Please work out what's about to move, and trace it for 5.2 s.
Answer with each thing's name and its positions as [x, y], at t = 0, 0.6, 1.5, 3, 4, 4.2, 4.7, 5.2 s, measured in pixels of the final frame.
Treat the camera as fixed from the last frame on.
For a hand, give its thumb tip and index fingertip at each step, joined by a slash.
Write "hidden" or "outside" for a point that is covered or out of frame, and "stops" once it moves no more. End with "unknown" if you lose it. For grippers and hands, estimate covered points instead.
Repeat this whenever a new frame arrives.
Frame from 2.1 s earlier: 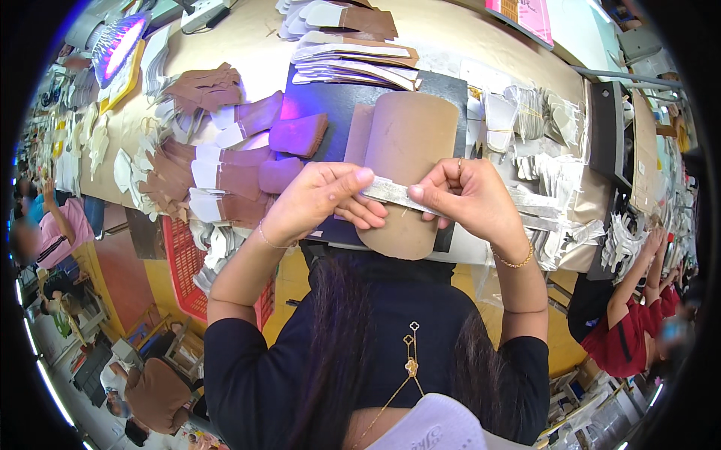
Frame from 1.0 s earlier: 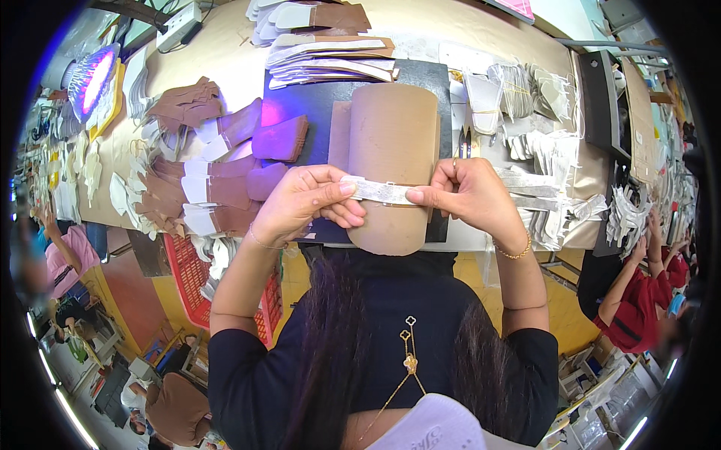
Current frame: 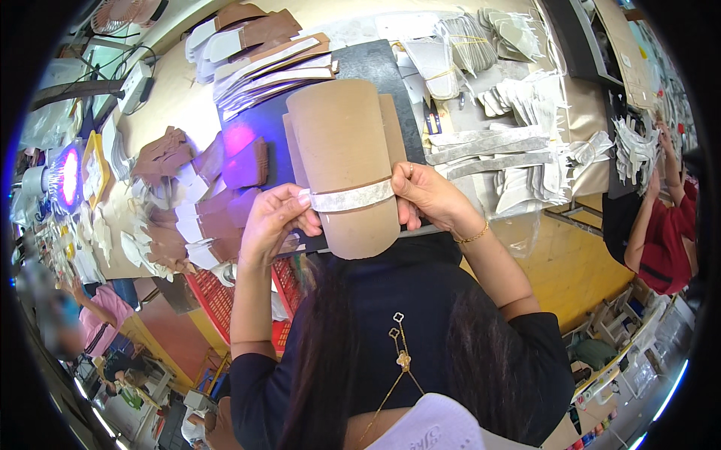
white backing strip: [356, 198] [395, 173] [343, 182] [266, 62] stops
brown leather strip with white tip: [355, 190] [391, 168] [345, 191] hidden hidden hidden hidden hidden
brown leather strip with white tip: hidden hidden hidden hidden [224, 193] [383, 187] [356, 183] [344, 184]
white backing strip: hidden hidden hidden hidden [483, 144] [479, 138] [345, 192] [341, 184]
left hand: [302, 194]/[310, 199] [299, 199]/[310, 200] [271, 192]/[281, 188] [136, 171]/[126, 176] [175, 265]/[169, 258] [314, 194]/[310, 198] [288, 174]/[320, 193] [286, 173]/[321, 196]
right hand: [391, 175]/[400, 193] [334, 275]/[310, 206] [482, 161]/[474, 151] [481, 177]/[475, 175] [484, 172]/[472, 171] [499, 147]/[485, 131] [356, 189]/[373, 185] [346, 180]/[364, 179]

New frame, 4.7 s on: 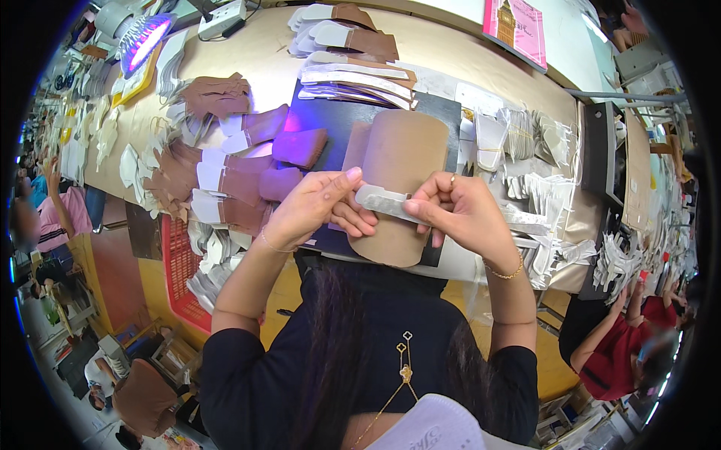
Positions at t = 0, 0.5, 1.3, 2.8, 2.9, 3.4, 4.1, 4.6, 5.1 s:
brown leather strip with white tip: [406, 202] [397, 198] [393, 204] [392, 200] [392, 201] [386, 206] [368, 192] [392, 199] [404, 203]
white backing strip: [397, 205] [394, 198] [394, 200] [396, 208] [394, 209] [391, 211] [385, 199] [398, 204] [425, 196]
left hand: [356, 168]/[367, 199] [356, 166]/[367, 201] [359, 176]/[367, 195] [341, 191]/[341, 198] [342, 192]/[340, 200] [340, 193]/[341, 199] [331, 187]/[331, 194] [346, 191]/[343, 198] [350, 168]/[351, 168]
right hand: [410, 205]/[420, 210] [402, 196]/[412, 202] [402, 192]/[410, 204] [447, 212]/[456, 220] [447, 212]/[454, 222] [425, 207]/[426, 219] [371, 260]/[388, 195] [406, 262]/[425, 205] [485, 233]/[483, 224]

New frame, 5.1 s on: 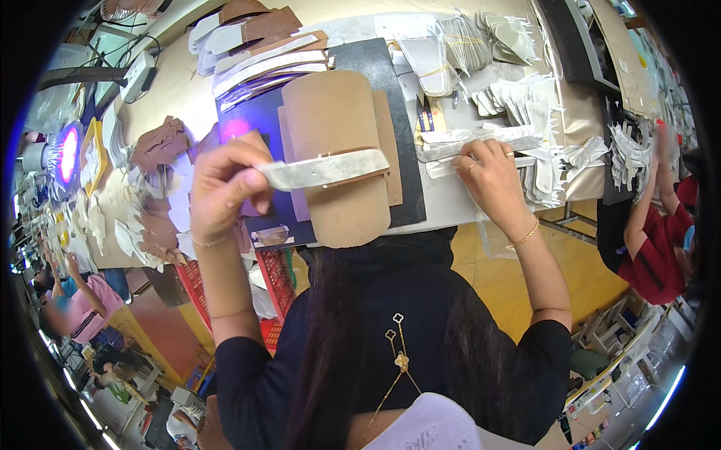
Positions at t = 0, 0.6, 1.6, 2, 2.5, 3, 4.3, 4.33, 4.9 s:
white backing strip: [329, 170] [258, 58] [266, 56] stops
brown leather strip with white tip: hidden hidden hidden [162, 150] [357, 179] [345, 191] [345, 176] [345, 176] [337, 175]
white backing strip: hidden hidden [464, 120] [481, 113] [464, 150] [355, 181] stops
left hand: [254, 172]/[264, 168] [213, 81]/[209, 90] [131, 143]/[125, 146] [143, 164]/[141, 153] [304, 174]/[308, 176] [280, 166]/[313, 188] [300, 189]/[313, 195] [301, 189]/[313, 195] [278, 194]/[287, 199]
right hand: [467, 167]/[461, 157] [468, 173]/[467, 169] [459, 145]/[460, 105] [474, 133]/[470, 109] [485, 134]/[482, 130] [348, 180]/[365, 177] [355, 179]/[374, 173] [355, 179]/[374, 174] [385, 175]/[410, 169]

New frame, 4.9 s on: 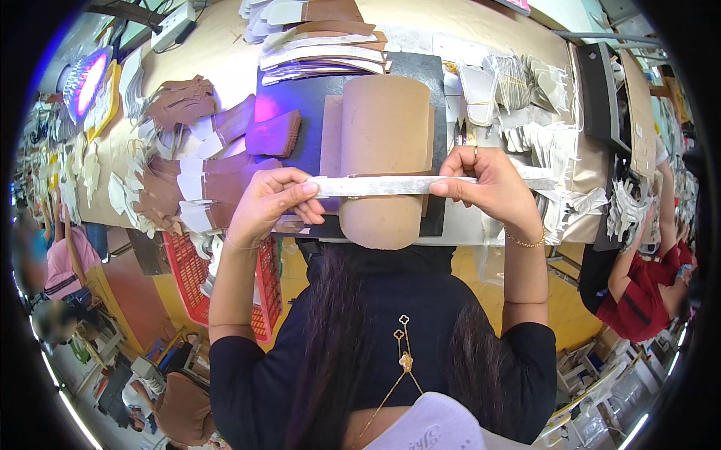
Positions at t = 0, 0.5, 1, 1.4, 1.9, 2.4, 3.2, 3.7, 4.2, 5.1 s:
brown leather strip with white tip: [381, 177] [378, 181] [388, 174] [431, 164] [382, 169] [369, 91] hidden hidden hidden hidden
white backing strip: [389, 186] [377, 190] [387, 181] [428, 172] [377, 177] [368, 80] [324, 42] stops
brown leather strip with white tip: hidden hidden hidden hidden hidden hidden hidden hidden [153, 173] [397, 173]
white backing strip: hidden hidden hidden hidden hidden hidden hidden [486, 167] [511, 138] [517, 137]
left hand: [313, 182]/[318, 188] [324, 183]/[330, 190] [319, 177]/[325, 185] [330, 170]/[333, 177] [330, 170]/[331, 178] [297, 69]/[304, 75] [140, 165]/[143, 172] [143, 165]/[141, 167] [137, 175]/[141, 171] [354, 158]/[353, 157]
right hand: [430, 188]/[451, 187] [421, 178]/[431, 189] [473, 160]/[460, 176] [347, 247]/[347, 171] [430, 207]/[421, 168] [485, 185]/[478, 166] [494, 177]/[487, 171] [511, 161]/[510, 158] [508, 146]/[501, 131] [529, 154]/[526, 137]

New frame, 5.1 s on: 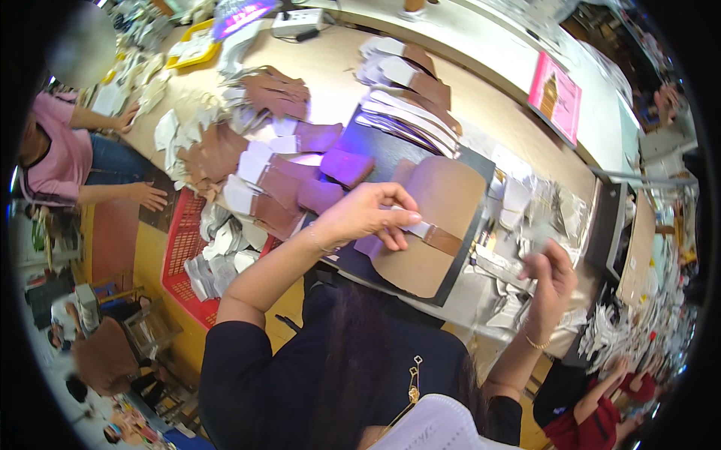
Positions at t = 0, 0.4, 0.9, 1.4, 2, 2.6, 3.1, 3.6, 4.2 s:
brown leather strip with white tip: [439, 238] [439, 239] [432, 238] [430, 236] [431, 240] [427, 241] [425, 233] [419, 235] [462, 237]
white backing strip: [534, 241] [444, 237] [431, 231] [429, 230] [433, 234] [430, 234] [428, 240] [423, 241] [468, 243]
left hand: [414, 214]/[410, 214] [412, 204]/[409, 220] [399, 189]/[406, 220] [404, 192]/[402, 223] [407, 210]/[408, 224] [402, 212]/[401, 224] [378, 209]/[379, 219] [384, 213]/[384, 221] [394, 207]/[396, 216]
right hand: [539, 255]/[540, 243] [467, 243]/[469, 245] [443, 230]/[448, 238] [440, 230]/[449, 239] [445, 240]/[450, 243] [444, 243]/[458, 253] [466, 248]/[467, 257] [452, 239]/[449, 252] [386, 273]/[406, 215]

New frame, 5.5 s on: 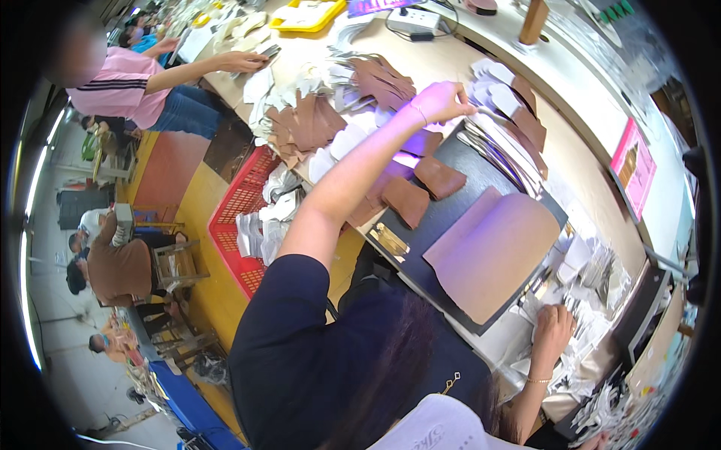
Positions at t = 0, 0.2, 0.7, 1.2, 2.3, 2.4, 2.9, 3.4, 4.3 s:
white backing strip: hidden hidden hidden [539, 304] [548, 292] [548, 289] [555, 285] [553, 283] [543, 278]
left hand: [473, 113]/[460, 107] [450, 118]/[439, 109] [354, 113]/[351, 116] [347, 119]/[344, 121] [353, 125]/[349, 127] [355, 124]/[350, 127] [348, 90]/[343, 80] [317, 52]/[307, 32] [309, 56]/[309, 31]
right hand: [545, 315]/[548, 308] [546, 316]/[548, 313] [545, 308]/[547, 303] [555, 304]/[558, 300] [555, 301]/[557, 301] [557, 301]/[558, 301] [557, 297]/[561, 290] [559, 293]/[560, 292] [549, 288]/[553, 287]

